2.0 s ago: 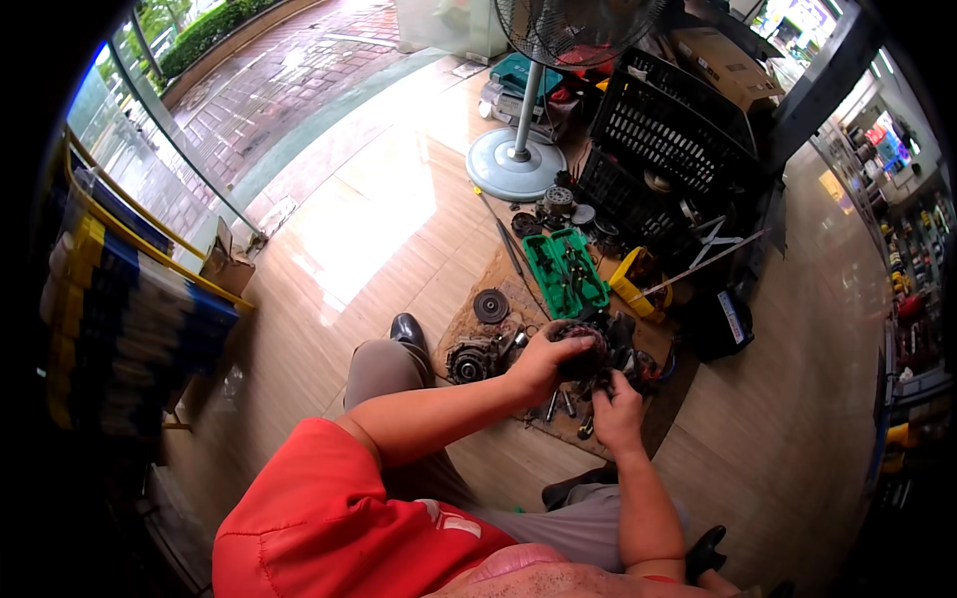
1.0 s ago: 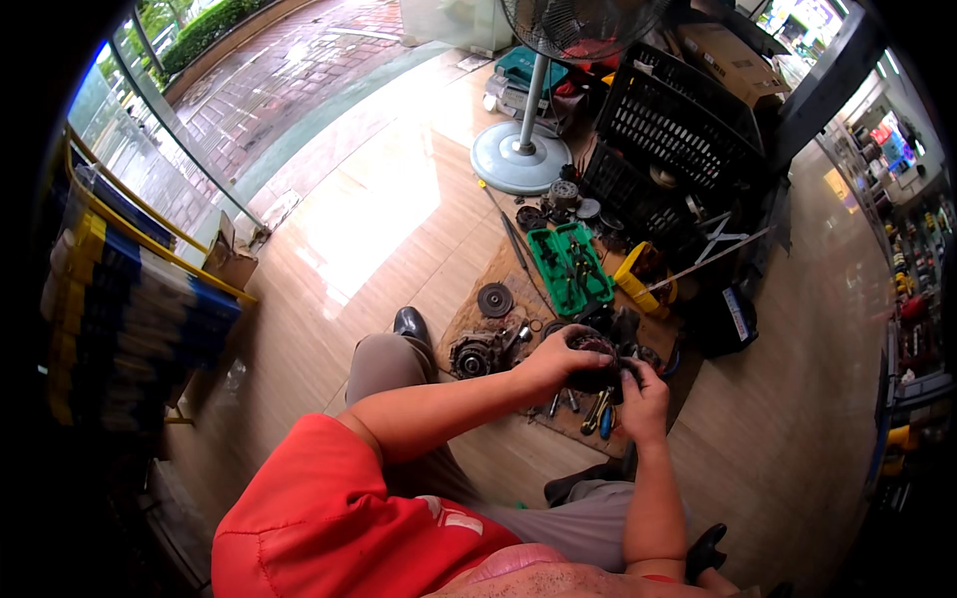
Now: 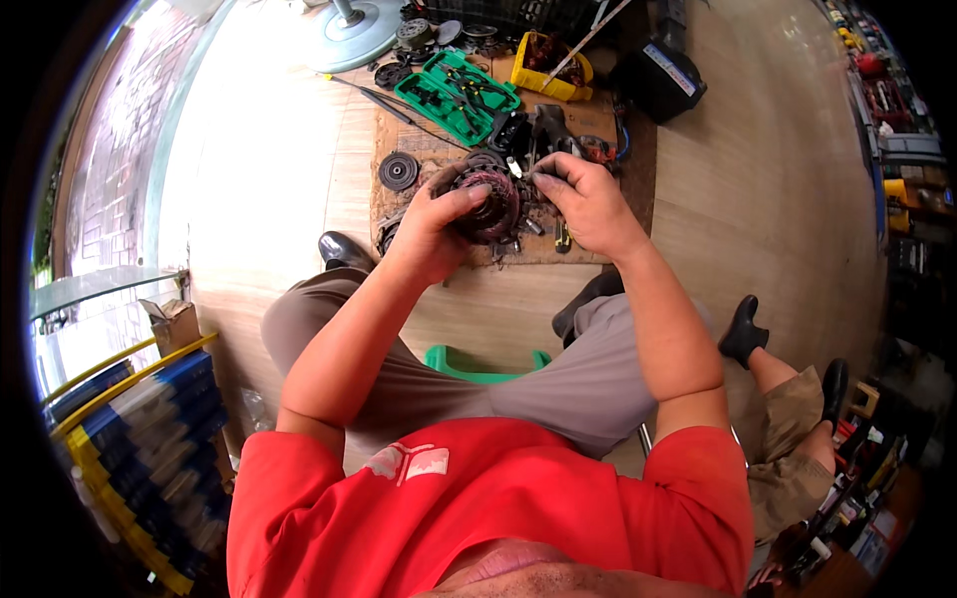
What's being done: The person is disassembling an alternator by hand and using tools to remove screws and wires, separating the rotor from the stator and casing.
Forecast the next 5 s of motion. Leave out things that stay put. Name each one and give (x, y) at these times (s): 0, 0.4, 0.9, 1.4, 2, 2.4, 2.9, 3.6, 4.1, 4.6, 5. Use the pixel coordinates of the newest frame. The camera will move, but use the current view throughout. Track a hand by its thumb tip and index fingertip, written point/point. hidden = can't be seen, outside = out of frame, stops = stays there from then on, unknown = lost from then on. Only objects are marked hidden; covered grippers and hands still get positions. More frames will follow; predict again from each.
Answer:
alternator rotor with copper windings: (483, 202) (468, 190) (393, 143) (459, 182) (468, 178) (486, 185) (495, 184) (491, 176) (461, 160) (452, 156) (426, 150)
left hand: (480, 189)/(489, 164) (455, 171)/(466, 160) (360, 131)/(383, 114) (458, 176)/(449, 143) (471, 182)/(455, 145) (499, 200)/(478, 153) (513, 223)/(492, 151) (511, 195)/(476, 147) (484, 164)/(449, 140) (473, 158)/(435, 136) (448, 140)/(422, 124)
right hand: (537, 181)/(534, 183) (540, 187)/(537, 183) (518, 239)/(518, 228) (523, 293)/(478, 218) (512, 212)/(496, 193) (516, 214)/(506, 196) (517, 221)/(507, 191) (509, 216)/(501, 198) (512, 226)/(506, 223) (511, 224)/(501, 217) (516, 211)/(504, 202)

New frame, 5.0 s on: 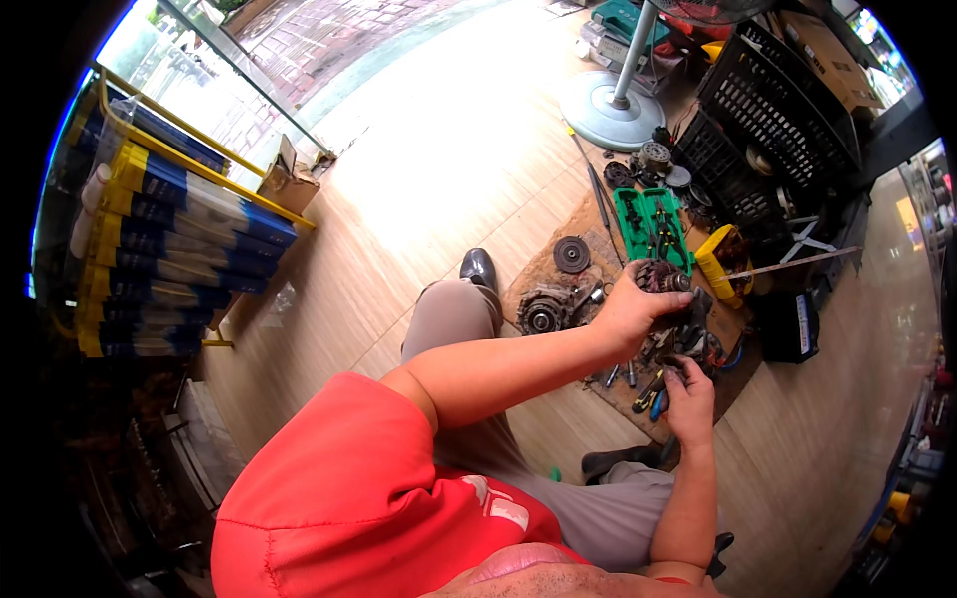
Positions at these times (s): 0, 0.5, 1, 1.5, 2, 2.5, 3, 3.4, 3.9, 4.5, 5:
alternator rotor with copper windings: (662, 287) (661, 282) (655, 278) (640, 248) (642, 254) (680, 327) (683, 324) (683, 329) (678, 343) (668, 305) (657, 250)
left hand: (687, 298)/(668, 265) (689, 293)/(669, 263) (681, 285)/(659, 255) (662, 246)/(653, 232) (661, 251)/(659, 237) (696, 356)/(682, 301) (699, 347)/(685, 300) (695, 354)/(690, 305) (674, 366)/(691, 318) (667, 295)/(684, 290) (642, 229)/(665, 224)
right hand: (669, 370)/(665, 358) (673, 373)/(673, 369) (682, 380)/(682, 374) (703, 388)/(703, 380) (701, 409)/(713, 384) (683, 367)/(681, 356) (688, 362)/(684, 356) (688, 364)/(683, 355) (721, 362)/(729, 359) (749, 386)/(759, 385) (691, 385)/(708, 372)

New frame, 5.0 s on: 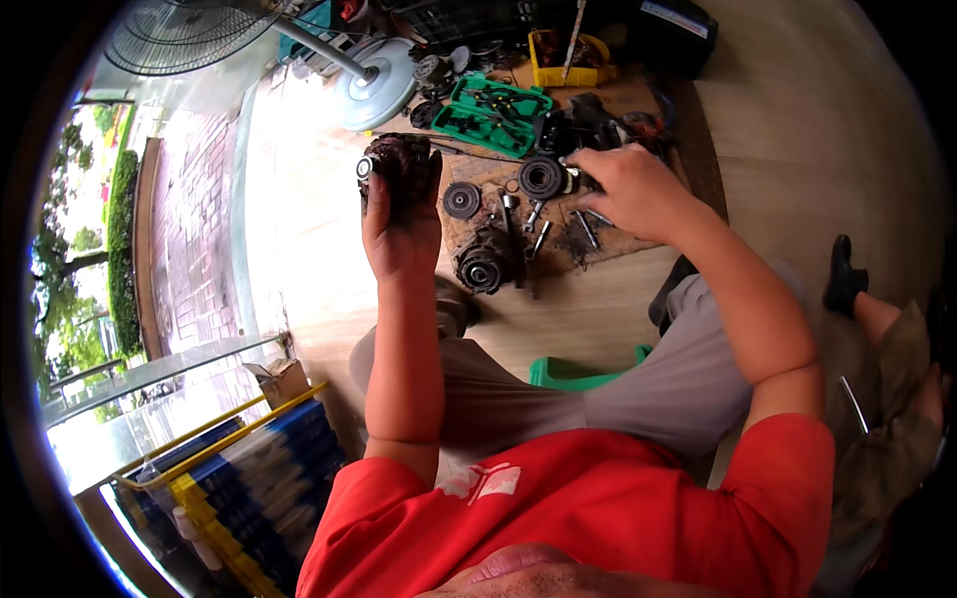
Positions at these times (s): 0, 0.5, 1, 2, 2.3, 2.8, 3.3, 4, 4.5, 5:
alternator rotor with copper windings: (399, 170) (466, 188) (445, 179) (290, 206) (271, 220) (247, 244) (287, 212) (480, 202) (490, 216) (483, 205)
left hand: (363, 183)/(382, 150) (460, 203)/(463, 159) (409, 194)/(437, 147) (255, 224)/(258, 202) (239, 239)/(241, 220) (225, 260)/(223, 239) (259, 230)/(261, 206) (423, 188)/(472, 166) (452, 196)/(480, 181) (442, 189)/(476, 175)
right hand: (583, 198)/(584, 169) (516, 190)/(523, 185) (537, 190)/(539, 184) (701, 121)/(703, 116) (756, 109)/(753, 93) unknown

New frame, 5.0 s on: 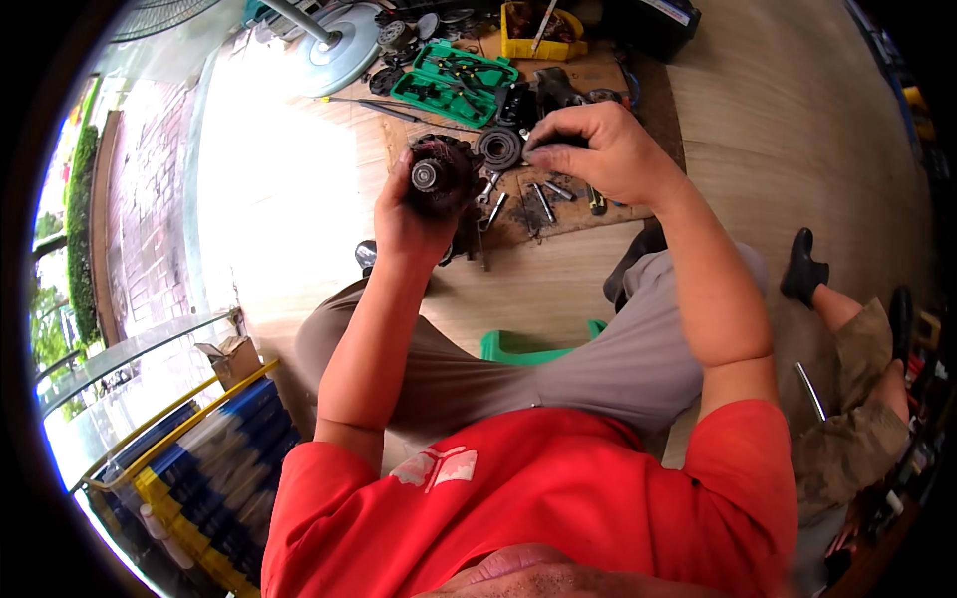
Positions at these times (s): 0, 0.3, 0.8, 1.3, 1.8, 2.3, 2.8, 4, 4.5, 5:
alternator rotor with copper windings: (440, 173) (404, 161) (388, 162) (432, 176) (447, 189) (450, 182) (446, 171) (509, 257) stops
left hand: (397, 155)/(434, 141) (358, 150)/(397, 127) (337, 154)/(383, 121) (380, 163)/(419, 134) (391, 171)/(436, 141) (416, 158)/(448, 147) (408, 147)/(446, 139) (481, 242)/(499, 233) stops
right hand: (535, 160)/(532, 154) (551, 211)/(549, 200) (582, 154)/(584, 142) (517, 226)/(499, 179) (514, 173)/(513, 173) (535, 154)/(529, 149) (529, 167)/(526, 160) (601, 170)/(617, 165) (593, 198)/(605, 179) (601, 174)/(611, 157)

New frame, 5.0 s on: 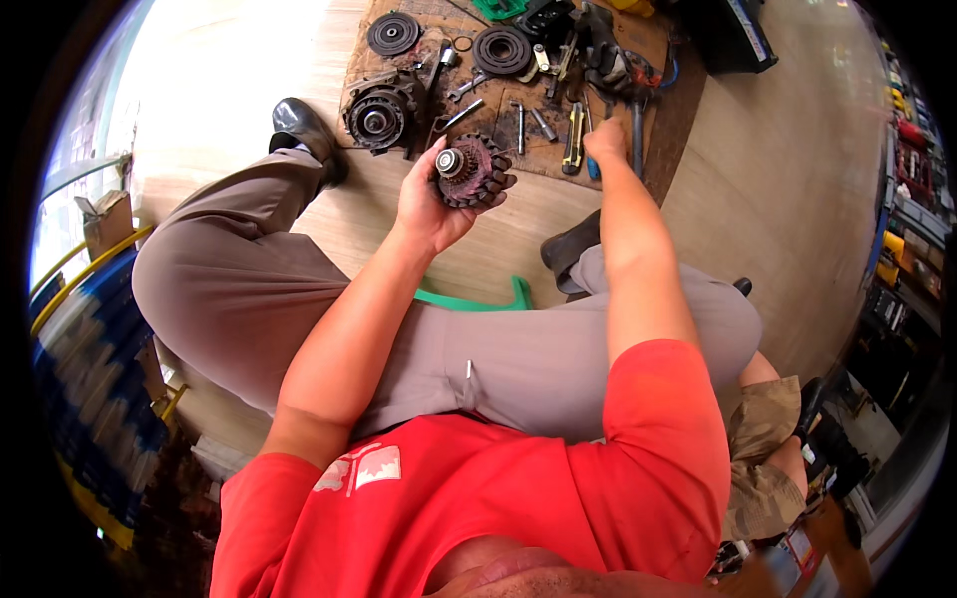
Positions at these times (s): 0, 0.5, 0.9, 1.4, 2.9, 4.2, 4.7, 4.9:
alternator rotor with copper windings: (470, 169) (477, 176) (459, 158) (468, 160) (479, 168) (468, 187) (487, 127) (470, 127)
yellow-handled cutting pliers: (607, 114) (868, 82) (525, 198) (527, 184) (528, 179) (593, 122) (595, 134) (595, 134)
left hand: (439, 139)/(489, 141) (461, 114)/(511, 113) (439, 105)/(482, 96) (436, 104)/(480, 92) (450, 109)/(477, 100) (464, 161)/(465, 163) (479, 121)/(472, 115) (461, 121)/(452, 121)
right hand: (595, 131)/(613, 121) (878, 131)/(836, 43) (535, 216)/(531, 189) (526, 204)/(529, 196) (529, 199)/(544, 196) (584, 137)/(600, 132) (530, 142)/(534, 140) (531, 155)/(533, 155)

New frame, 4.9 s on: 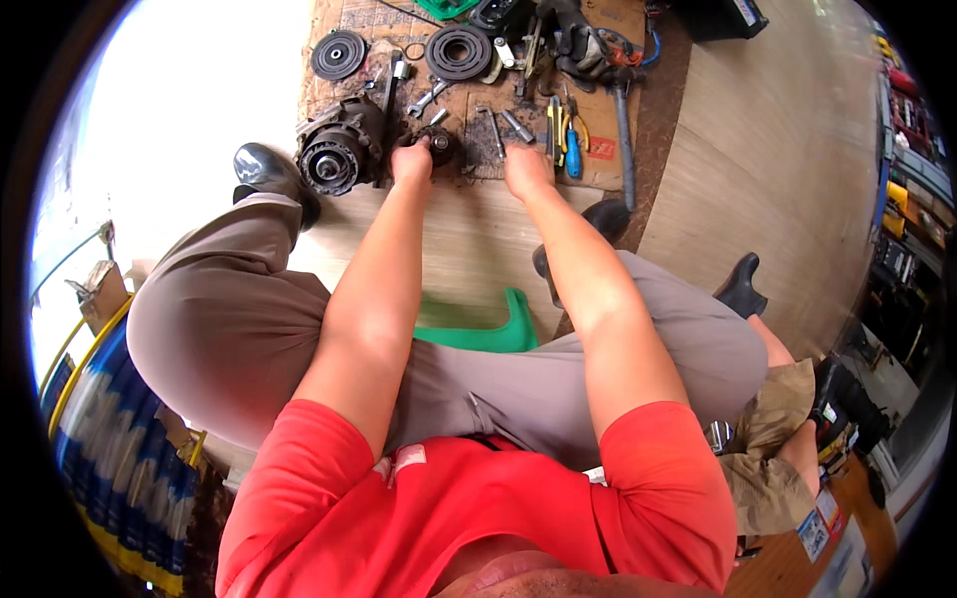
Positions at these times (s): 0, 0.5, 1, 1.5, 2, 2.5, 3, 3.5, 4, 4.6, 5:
alternator rotor with copper windings: (437, 145) (423, 197) stops
left hand: (430, 134)/(420, 135) (471, 108)/(468, 110) outside unknown
right hand: (509, 160)/(512, 159) (512, 139)/(521, 140) (632, 146)/(634, 139) (673, 66)/(665, 46) outside outside outside outside outside outside outside

